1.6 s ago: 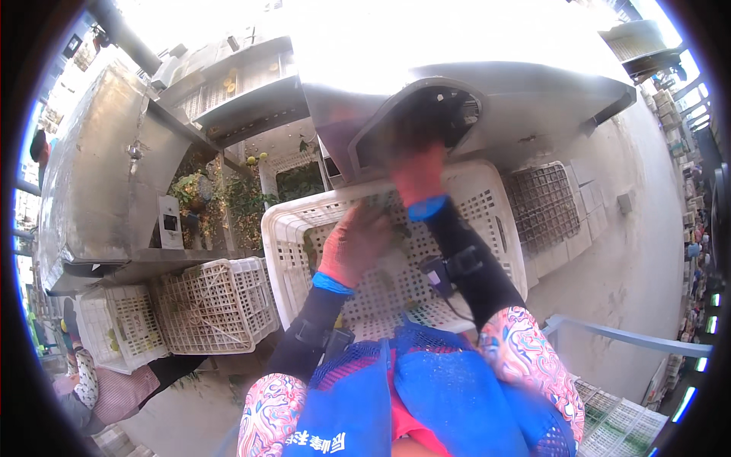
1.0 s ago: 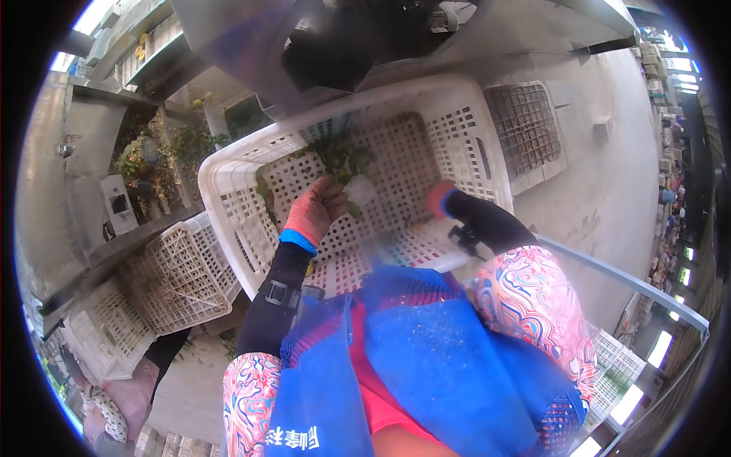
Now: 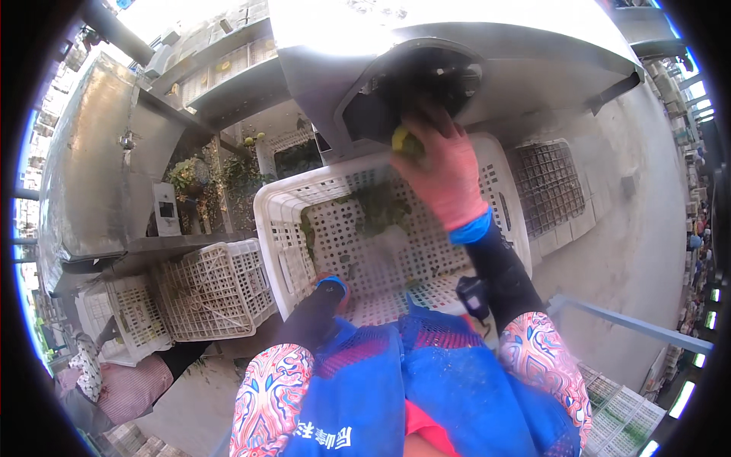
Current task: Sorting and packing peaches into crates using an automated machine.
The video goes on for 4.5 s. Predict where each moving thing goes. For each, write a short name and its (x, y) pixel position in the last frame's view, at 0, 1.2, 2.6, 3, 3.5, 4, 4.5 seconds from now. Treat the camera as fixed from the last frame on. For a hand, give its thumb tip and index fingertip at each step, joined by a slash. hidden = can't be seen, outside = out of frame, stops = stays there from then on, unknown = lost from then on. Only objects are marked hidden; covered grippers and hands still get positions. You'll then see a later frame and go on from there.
empty white plastic crate: (388, 234) (388, 234) (388, 234) (415, 230) (424, 236) (317, 290) hidden
yellow peach: hidden (373, 208) (389, 139) hidden hidden hidden hidden
left hand: (339, 302)/(338, 296) (352, 198)/(379, 190) (353, 183)/(368, 182) (305, 217)/(308, 203) (315, 329)/(296, 302) (263, 377)/(239, 356) unknown
right hand: (401, 152)/(402, 115) (380, 154)/(386, 131) (372, 155)/(417, 99) (361, 90)/(386, 73) (500, 218)/(495, 200) (462, 259)/(444, 233) (152, 314)/(132, 239)

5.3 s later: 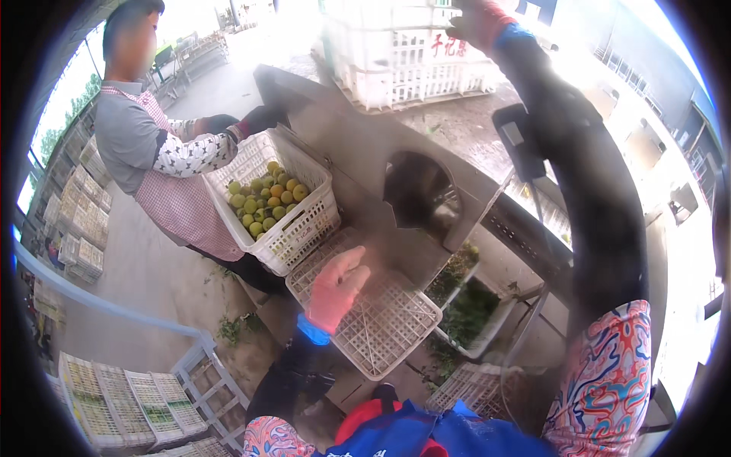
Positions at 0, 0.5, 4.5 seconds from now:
empty white plastic crate: (405, 48) (563, 82) hidden
left hand: (366, 273)/(359, 249) (370, 335)/(386, 327) unknown
right hand: outside (502, 301)/(490, 273) unknown

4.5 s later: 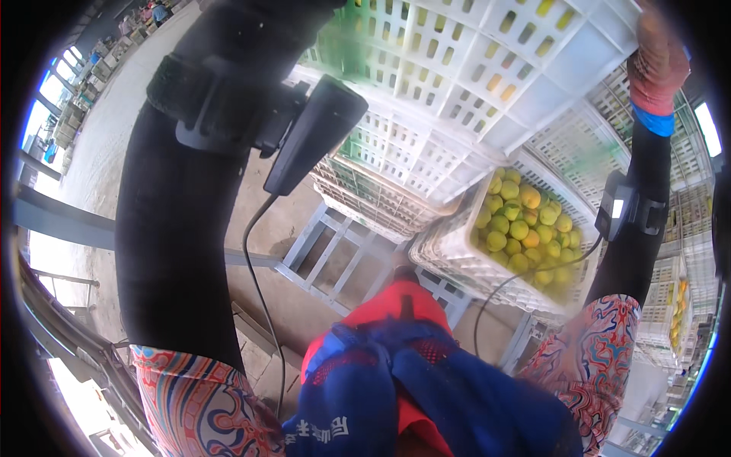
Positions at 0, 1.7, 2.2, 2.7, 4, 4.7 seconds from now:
white crate full of peaches: (480, 63) (443, 53) (465, 103) (441, 109) (310, 265) (388, 363)
left hand: outside outside (184, 142)/(177, 140) (188, 154)/(184, 151) (121, 204)/(128, 181) (88, 261)/(100, 163)

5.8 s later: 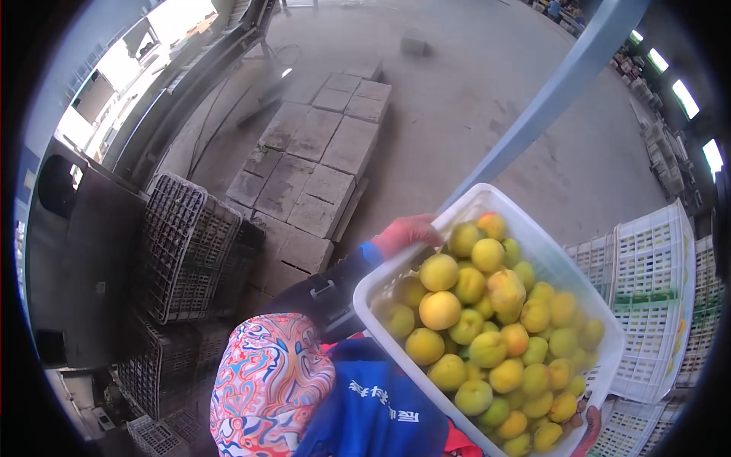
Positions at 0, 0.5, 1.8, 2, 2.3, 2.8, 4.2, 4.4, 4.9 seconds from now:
white crate full of peaches: (489, 331) (347, 269) (156, 247) (116, 214) (109, 205) (119, 206) hidden hidden hidden
white crate full of peaches: (651, 299) (651, 299) (651, 299) (651, 299) (651, 299) (651, 299) (651, 299) (651, 299) (647, 325)
left hand: (436, 239)/(448, 227) (241, 248)/(251, 219) (143, 346)/(140, 337) (101, 320)/(102, 312) (90, 283)/(93, 280) (95, 289)/(99, 285) (245, 187)/(240, 159) (352, 190)/(366, 167) (628, 209)/(624, 192)
right hand: (595, 404)/(580, 404) (566, 248)/(549, 263) (187, 129)/(189, 134) (152, 108)/(152, 112) (144, 114)/(149, 114) (155, 119)/(164, 118) (554, 420)/(561, 419) (624, 412)/(633, 411) (642, 399)/(639, 430)

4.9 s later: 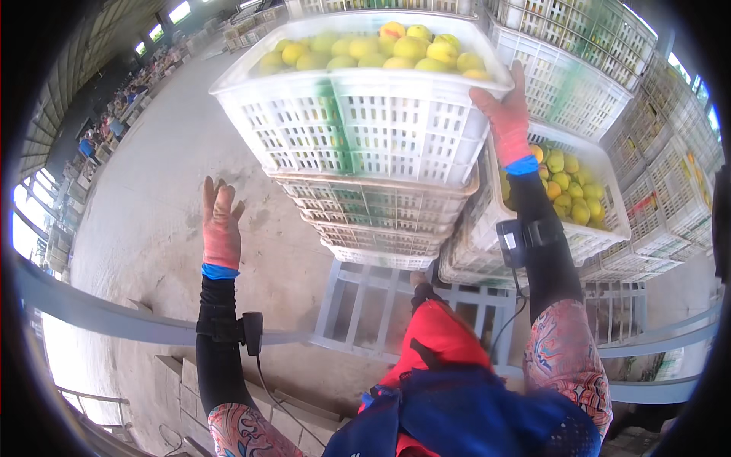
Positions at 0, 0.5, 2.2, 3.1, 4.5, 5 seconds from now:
white crate full of peaches: (365, 101) (362, 84) (383, 130) (377, 133) (410, 324) (444, 371)
left hand: (217, 192)/(210, 179) (215, 98)/(220, 96) (171, 134)/(169, 119) (196, 120)/(213, 130) (260, 317)/(268, 300) (339, 318)/(350, 289)
right hand: (469, 88)/(513, 63) (503, 61)/(496, 53) (501, 88)/(500, 79) (508, 61)/(497, 62) (543, 311)/(536, 303) (543, 408)/(542, 401)

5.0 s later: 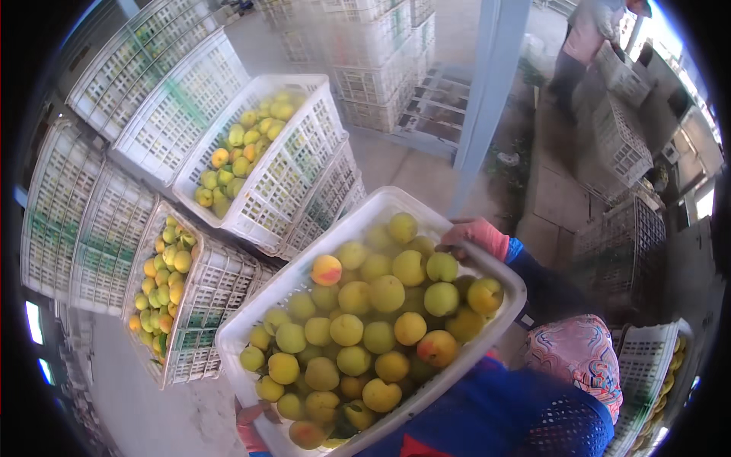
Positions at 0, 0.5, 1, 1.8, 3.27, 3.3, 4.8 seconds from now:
white crate full of peaches: (368, 329) (496, 326) (577, 260) (647, 207) (674, 246) (674, 246) (701, 217)
large yellow peach: hidden hidden hidden hidden (680, 213) (680, 213) (700, 211)
left hand: (259, 404)/(247, 383) (327, 304)/(336, 274) (528, 184)/(532, 165) (605, 128)/(607, 127) (668, 194)/(669, 197) (668, 194)/(669, 197) (701, 205)/(696, 223)
right hand: (451, 241)/(443, 239) (592, 322)/(586, 308) (617, 355)/(620, 346) (672, 304)/(667, 303) (673, 323)/(668, 331) (673, 323)/(668, 330) (695, 206)/(705, 222)

